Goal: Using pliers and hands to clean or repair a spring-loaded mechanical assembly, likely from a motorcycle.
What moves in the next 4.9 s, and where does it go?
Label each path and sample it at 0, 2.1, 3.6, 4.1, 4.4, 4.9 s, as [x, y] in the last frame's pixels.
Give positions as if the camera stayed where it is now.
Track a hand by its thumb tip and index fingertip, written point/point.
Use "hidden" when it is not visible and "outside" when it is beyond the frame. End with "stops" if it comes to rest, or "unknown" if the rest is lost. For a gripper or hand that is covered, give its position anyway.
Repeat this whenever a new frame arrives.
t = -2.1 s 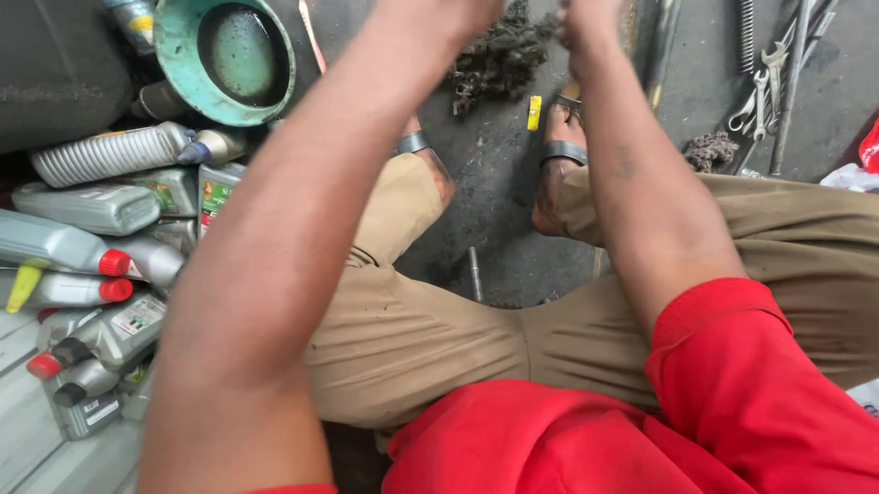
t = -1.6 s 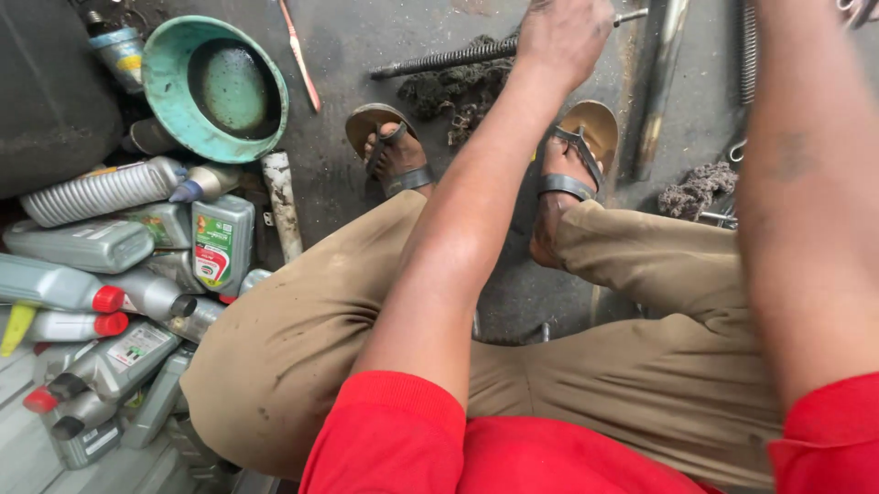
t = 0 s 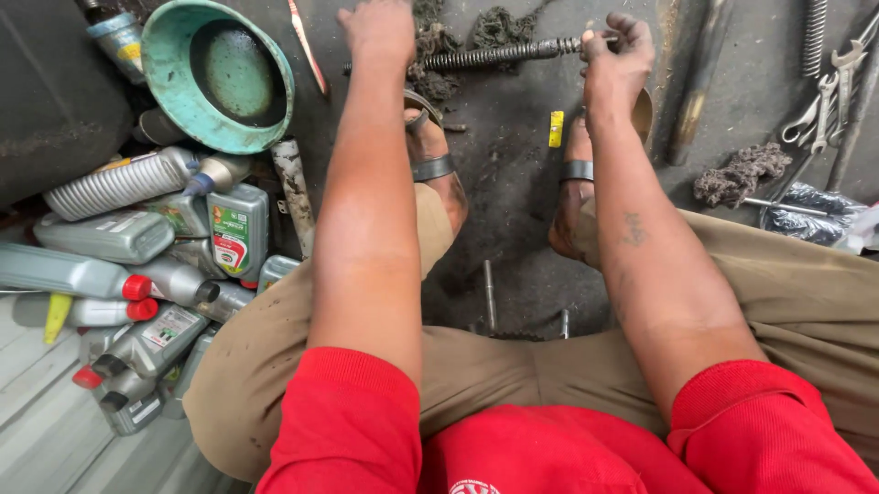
metal damper rod with coil spring: [488, 55] [465, 65] stops
grey-brown cotton waste rag: [742, 174] [742, 174] [451, 103] [429, 101] [429, 100] [436, 101]
left hand: [394, 19]/[396, 11] outside [443, 55]/[433, 73] [450, 90]/[434, 74] [452, 85]/[433, 70] [458, 98]/[446, 75]
right hand: [589, 36]/[607, 22] [849, 120]/[857, 111] [745, 132]/[748, 120] unknown

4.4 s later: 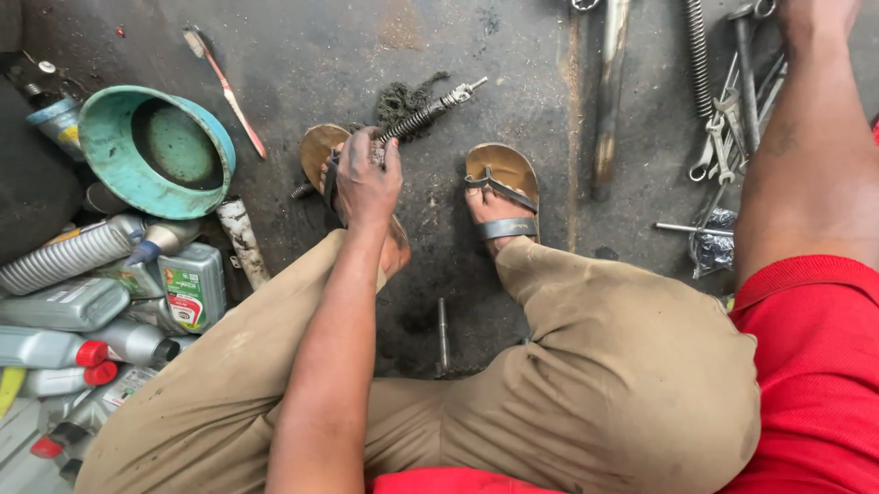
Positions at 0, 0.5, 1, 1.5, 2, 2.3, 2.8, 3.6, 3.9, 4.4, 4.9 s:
metal damper rod with coil spring: [398, 130] [398, 130] [384, 141] [386, 147] [365, 170] [366, 168] [369, 167] [377, 164] stops
pink-handled pliers: hidden [767, 42] [526, 126] [495, 160] [520, 170] [561, 162] [556, 181] [540, 184] [532, 184] stops
left hand: [391, 140]/[372, 129] [402, 150]/[388, 132] [437, 125]/[415, 80] [436, 125]/[419, 95] [429, 152]/[409, 126] [429, 157]/[418, 133] [429, 163]/[429, 142] [433, 169]/[442, 148] [438, 168]/[443, 149] [438, 167]/[443, 146] [439, 165]/[449, 141]

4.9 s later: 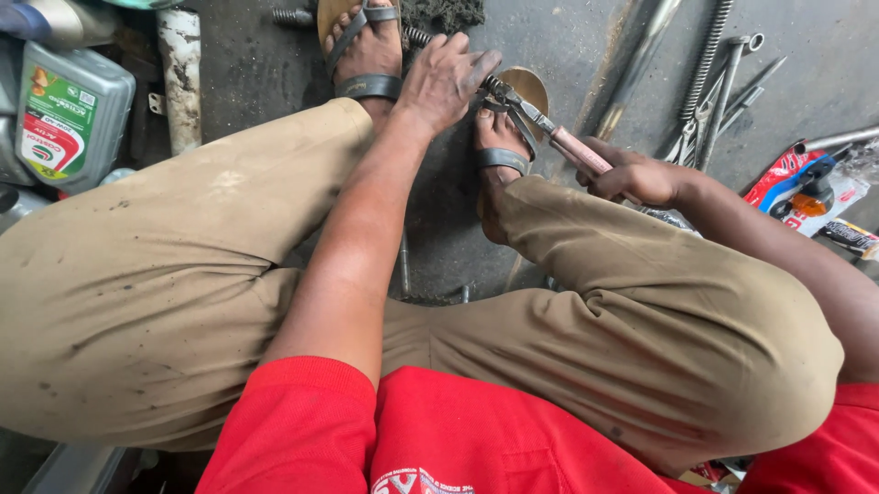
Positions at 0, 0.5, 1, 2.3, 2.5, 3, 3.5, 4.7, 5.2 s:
pink-handled pliers: [555, 132] [566, 118] [582, 112] [604, 86] [604, 88] [594, 105] [585, 114] [570, 138] [563, 135]
grey-brown cotton waste rag: hidden hidden [575, 171] [566, 164] [596, 153] [530, 123] [525, 120] [506, 126] [506, 124]
left hand: [466, 76]/[494, 54] [466, 72]/[500, 44] [585, 105]/[582, 128] [591, 105]/[593, 118] [610, 101]/[621, 113] [511, 64]/[522, 83] [526, 73]/[528, 79] [512, 78]/[515, 85] [510, 77]/[514, 82]
right hand: [599, 192]/[568, 162] [597, 180]/[604, 100] [624, 144]/[615, 95] [656, 164]/[669, 91] [666, 133]/[672, 75] [654, 162]/[657, 90] [629, 141]/[640, 124] [615, 184]/[610, 187] [615, 182]/[595, 183]

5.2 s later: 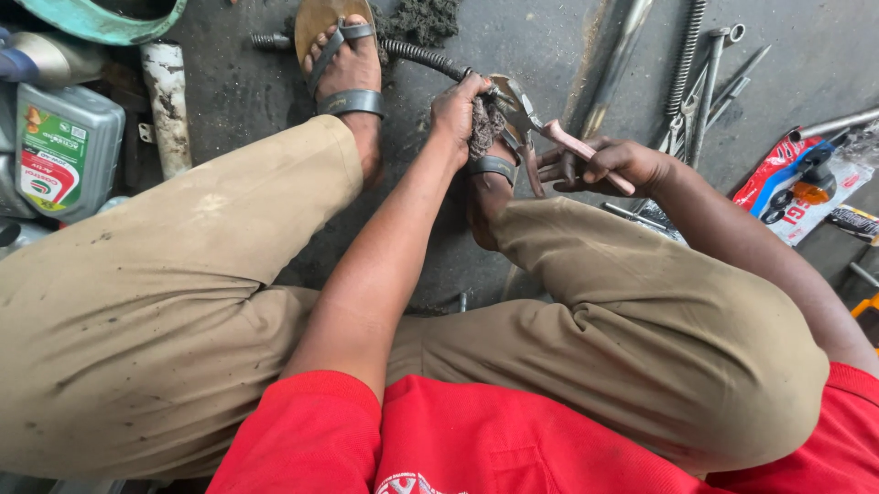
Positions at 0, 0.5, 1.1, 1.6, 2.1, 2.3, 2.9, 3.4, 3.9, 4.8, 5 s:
metal damper rod with coil spring: [390, 47] [397, 43] hidden hidden hidden hidden [485, 83] [487, 85] [472, 67] [392, 32] [397, 28]
pink-handled pliers: [538, 134] [635, 58] [628, 69] [584, 98] [565, 106] [560, 109] [558, 113] [551, 117] [552, 111] [574, 91] [564, 101]
grey-brown cotton waste rag: [483, 126] [490, 120] hidden hidden [485, 104] [482, 107] [477, 116] [478, 120] [485, 115] [578, 153] [567, 146]
right hand: [592, 178]/[574, 180] [648, 163]/[615, 136] [634, 104]/[628, 90] [633, 155]/[591, 130] [621, 158]/[579, 138] [615, 161]/[574, 142] [609, 168]/[585, 149] [607, 172]/[572, 149] [605, 177]/[572, 168] [620, 143]/[617, 126] [618, 166]/[621, 139]

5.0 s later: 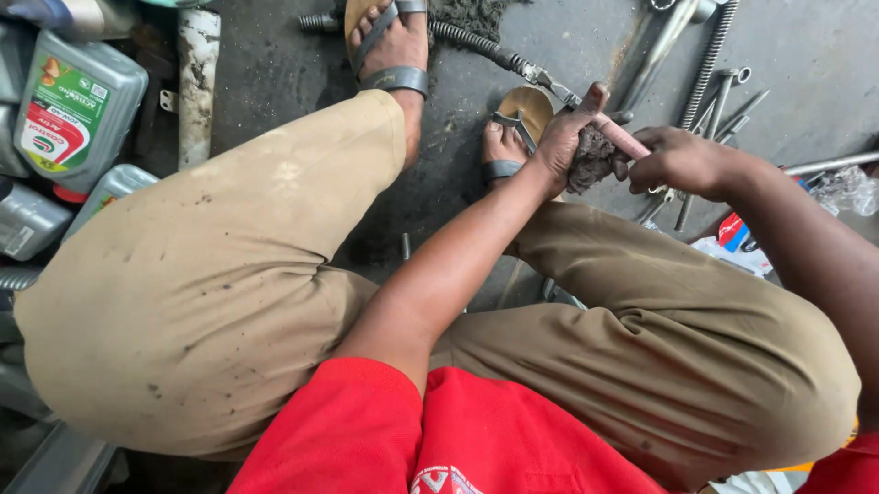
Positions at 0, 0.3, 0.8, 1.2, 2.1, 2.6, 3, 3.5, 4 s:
pink-handled pliers: [591, 115] [582, 138] [589, 116] [610, 106] [598, 120] [607, 96] [601, 121] stops
grey-brown cotton waste rag: [593, 156] [520, 164] [521, 164] [613, 156] [585, 167] [570, 172] [536, 189] [602, 178] [594, 176]
left hand: [591, 93]/[623, 134] [528, 109]/[538, 125] [536, 112]/[535, 126] [632, 88]/[649, 110] [609, 114]/[617, 138] [602, 136]/[608, 139] [590, 166]/[577, 167] [631, 109]/[629, 136] [622, 116]/[620, 134]
right hand: [633, 181]/[634, 158] [628, 197]/[604, 191] [628, 190]/[623, 166] [641, 142]/[653, 138] [630, 189]/[634, 143] [649, 171]/[667, 99] [626, 188]/[642, 124] [634, 163]/[645, 126] [633, 180]/[628, 156]

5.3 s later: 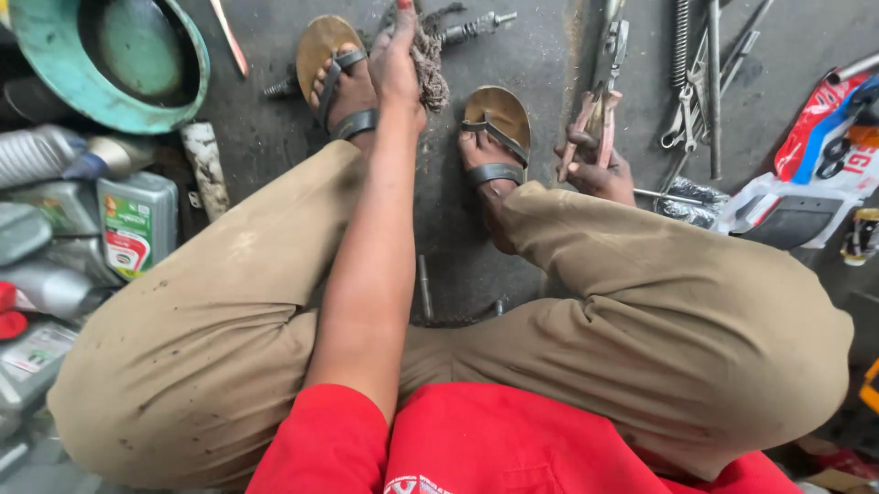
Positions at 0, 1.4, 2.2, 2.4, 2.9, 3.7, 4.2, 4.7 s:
pink-handled pliers: [602, 96] [553, 148] [549, 134] [582, 132] [564, 132] [542, 123] [530, 119] [531, 112]
grey-brown cotton waste rag: [430, 71] [545, 72] hidden hidden hidden hidden hidden hidden
left hand: [412, 17]/[432, 36] [536, 86]/[534, 39] [451, 59]/[448, 13] [461, 44]/outside [458, 64]/[474, 16] [447, 83]/[475, 44] [448, 86]/[474, 47] [446, 81]/[472, 39]
right hand: [571, 170]/[568, 137] [538, 110]/[547, 69] [559, 166]/[564, 157] [578, 187]/[567, 155] [573, 170]/[562, 150] [568, 166]/[551, 146] [552, 158]/[533, 138] [558, 154]/[545, 123]

